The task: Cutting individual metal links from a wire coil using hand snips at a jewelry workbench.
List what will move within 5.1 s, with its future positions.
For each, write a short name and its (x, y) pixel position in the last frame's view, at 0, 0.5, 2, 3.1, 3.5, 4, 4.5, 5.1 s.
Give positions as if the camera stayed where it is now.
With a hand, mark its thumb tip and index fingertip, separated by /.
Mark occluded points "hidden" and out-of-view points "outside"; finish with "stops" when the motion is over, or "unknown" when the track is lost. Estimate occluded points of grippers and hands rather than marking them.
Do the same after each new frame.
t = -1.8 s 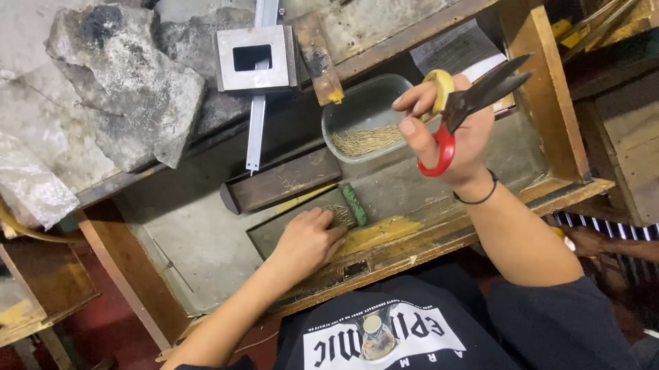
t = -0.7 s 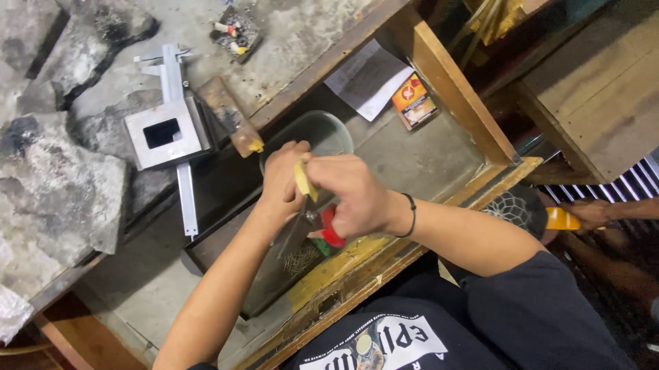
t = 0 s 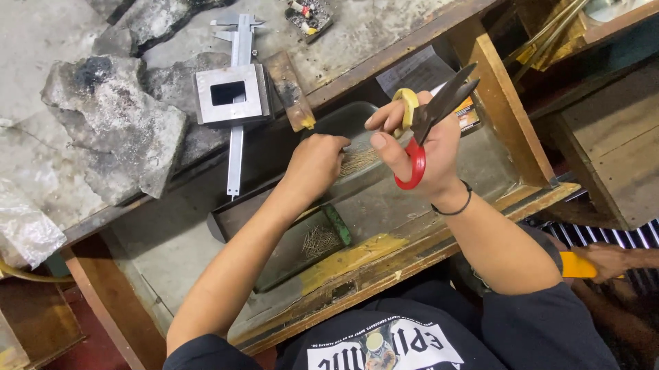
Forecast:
snips with red and yellow handles: (422, 121) (418, 123) (365, 175) (362, 177) (388, 122) (363, 157) (358, 168) (360, 170)
left hand: (340, 156)/(347, 147) (342, 153)/(345, 148) (347, 151)/(352, 144) (349, 153)/(353, 147) (337, 148)/(342, 143) (343, 155)/(348, 148) (344, 155)/(350, 147) (351, 161)/(353, 159)
right hand: (368, 129)/(387, 130) (369, 132)/(381, 132) (359, 159)/(362, 157) (336, 173)/(352, 165) (386, 139)/(421, 116) (343, 170)/(349, 134) (342, 169)/(353, 150) (345, 169)/(355, 152)

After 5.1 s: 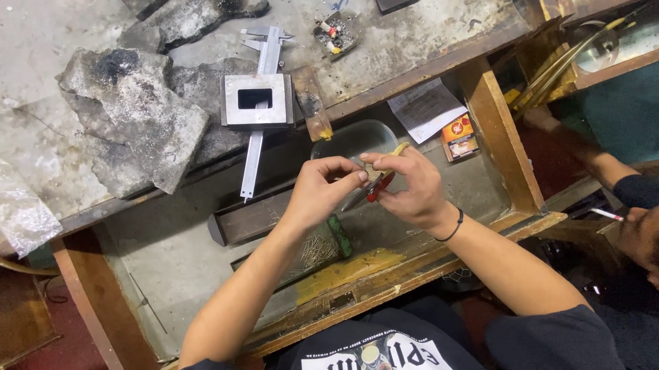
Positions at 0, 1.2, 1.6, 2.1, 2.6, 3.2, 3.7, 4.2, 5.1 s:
snips with red and yellow handles: (375, 183) (280, 197) (281, 193) (381, 199) (378, 208) (395, 207) (389, 206) stops
small bunch of thin gold wires: (367, 173) (260, 224) (256, 222) (247, 216) (245, 215) (247, 210) stops
left hand: (366, 175)/(367, 172) (266, 233)/(267, 231) (257, 230)/(256, 234) (248, 226)/(242, 235) (247, 225)/(241, 234) (249, 218)/(244, 225) stops
right hand: (358, 182)/(373, 166) (259, 216)/(268, 185) (261, 217)/(274, 173) (373, 223)/(393, 195) (370, 233)/(397, 213) (382, 217)/(391, 207) (373, 218)/(385, 205) stops

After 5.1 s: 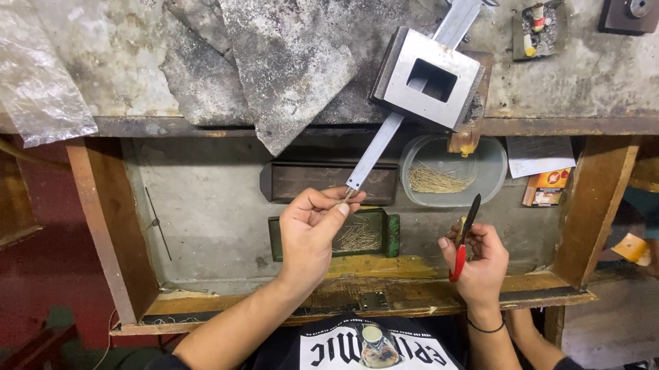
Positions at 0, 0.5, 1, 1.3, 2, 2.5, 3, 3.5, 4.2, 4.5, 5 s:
snips with red and yellow handles: (462, 234) (464, 236) (450, 238) (422, 235) (405, 225) (404, 219) (400, 219) (398, 218) (386, 237) (383, 240) (381, 241)
small bunch of thin gold wires: (348, 196) (349, 196) (348, 199) (348, 197) (350, 197) (350, 197) (349, 198) (348, 198) (345, 216) (343, 219) (342, 220)
left hand: (346, 207)/(341, 212) (348, 208)/(341, 211) (349, 205)/(341, 208) (348, 205)/(343, 207) (351, 205)/(346, 205) (351, 206)/(345, 207) (350, 206)/(344, 208) (350, 206)/(344, 207) (346, 222)/(337, 228) stops
right hand: (442, 240)/(458, 233) (442, 241)/(459, 233) (427, 255)/(433, 240) (414, 259)/(428, 246) (401, 253)/(414, 241) (402, 246)/(413, 235) (397, 246)/(408, 235) (394, 246)/(405, 234) (390, 258)/(406, 252) (386, 261)/(399, 257) (382, 264)/(395, 261)

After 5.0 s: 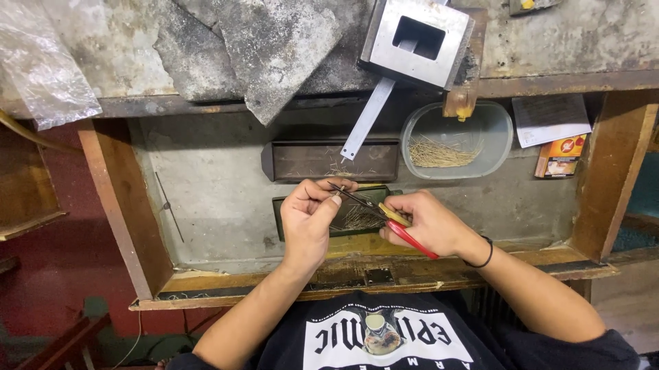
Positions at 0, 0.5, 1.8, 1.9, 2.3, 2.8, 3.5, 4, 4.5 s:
snips with red and yellow handles: (381, 213) (381, 214) (383, 210) (382, 208) (397, 195) (413, 200) (528, 179) (530, 181) (538, 176)
left hand: (339, 196)/(330, 202) (342, 198)/(333, 204) (338, 202)/(332, 206) (341, 203)/(335, 207) (338, 203)/(333, 205) (360, 224)/(361, 224) (426, 178)/(437, 178) (419, 144)/(434, 147) (419, 147)/(429, 151)
right hand: (383, 235)/(395, 232) (378, 236)/(392, 232) (380, 227)/(402, 228) (380, 227)/(403, 228) (399, 217)/(422, 220) (413, 222)/(438, 225) (516, 206)/(543, 213) (517, 204)/(553, 211) (522, 200)/(548, 206)

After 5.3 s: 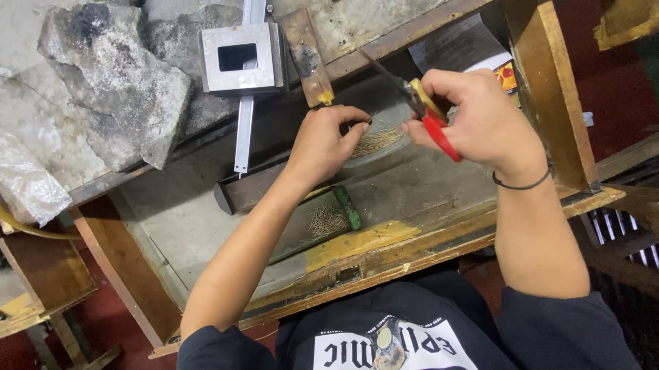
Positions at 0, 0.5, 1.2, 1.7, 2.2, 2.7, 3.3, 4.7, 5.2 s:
snips with red and yellow handles: (418, 105) (396, 87) (386, 89) (397, 77) (348, 145) (286, 245) (285, 243) (307, 200) (309, 183)
small bunch of thin gold wires: (371, 116) (378, 121) (371, 124) (352, 146) (332, 171) (280, 209) (270, 208) (273, 197) (281, 203)
left hand: (366, 125)/(371, 123) (373, 128)/(381, 125) (369, 126)/(376, 125) (366, 150)/(366, 116) (334, 176)/(340, 166) (281, 208)/(287, 201) (274, 209)/(277, 200) (274, 206)/(275, 199) (284, 210)/(283, 204)
right hand: (408, 128)/(432, 123) (382, 111)/(407, 111) (375, 117)/(390, 115) (386, 109)/(397, 108) (333, 167)/(349, 157) (264, 224)/(268, 218) (261, 221)/(271, 221) (282, 196)/(293, 192) (278, 197)/(290, 190)

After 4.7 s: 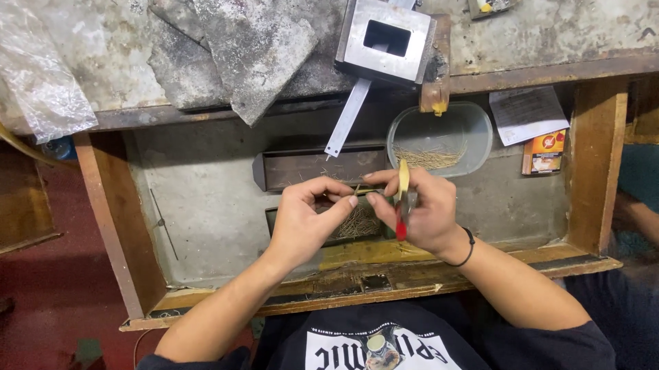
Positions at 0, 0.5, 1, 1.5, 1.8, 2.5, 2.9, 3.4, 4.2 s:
snips with red and yellow handles: (402, 206) (405, 189) (409, 186) (403, 177) (394, 190) (411, 180) (375, 168) (396, 149) (410, 159)
small bunch of thin gold wires: (357, 191) (364, 200) (366, 196) (350, 192) (345, 189) (347, 191) (339, 196) (329, 178) (329, 167)
left hand: (354, 201)/(355, 194) (364, 207)/(364, 201) (368, 203)/(366, 196) (350, 198)/(350, 195) (342, 193)/(343, 191) (346, 197)/(347, 196) (338, 201)/(338, 199) (330, 188)/(327, 194) (330, 177)/(324, 183)
right hand: (370, 193)/(389, 193) (364, 193)/(381, 190) (367, 191)/(383, 190) (395, 193)/(410, 180) (390, 209)/(405, 199) (384, 204)/(397, 191) (340, 196)/(355, 184) (357, 169)/(370, 159) (378, 176)/(391, 170)

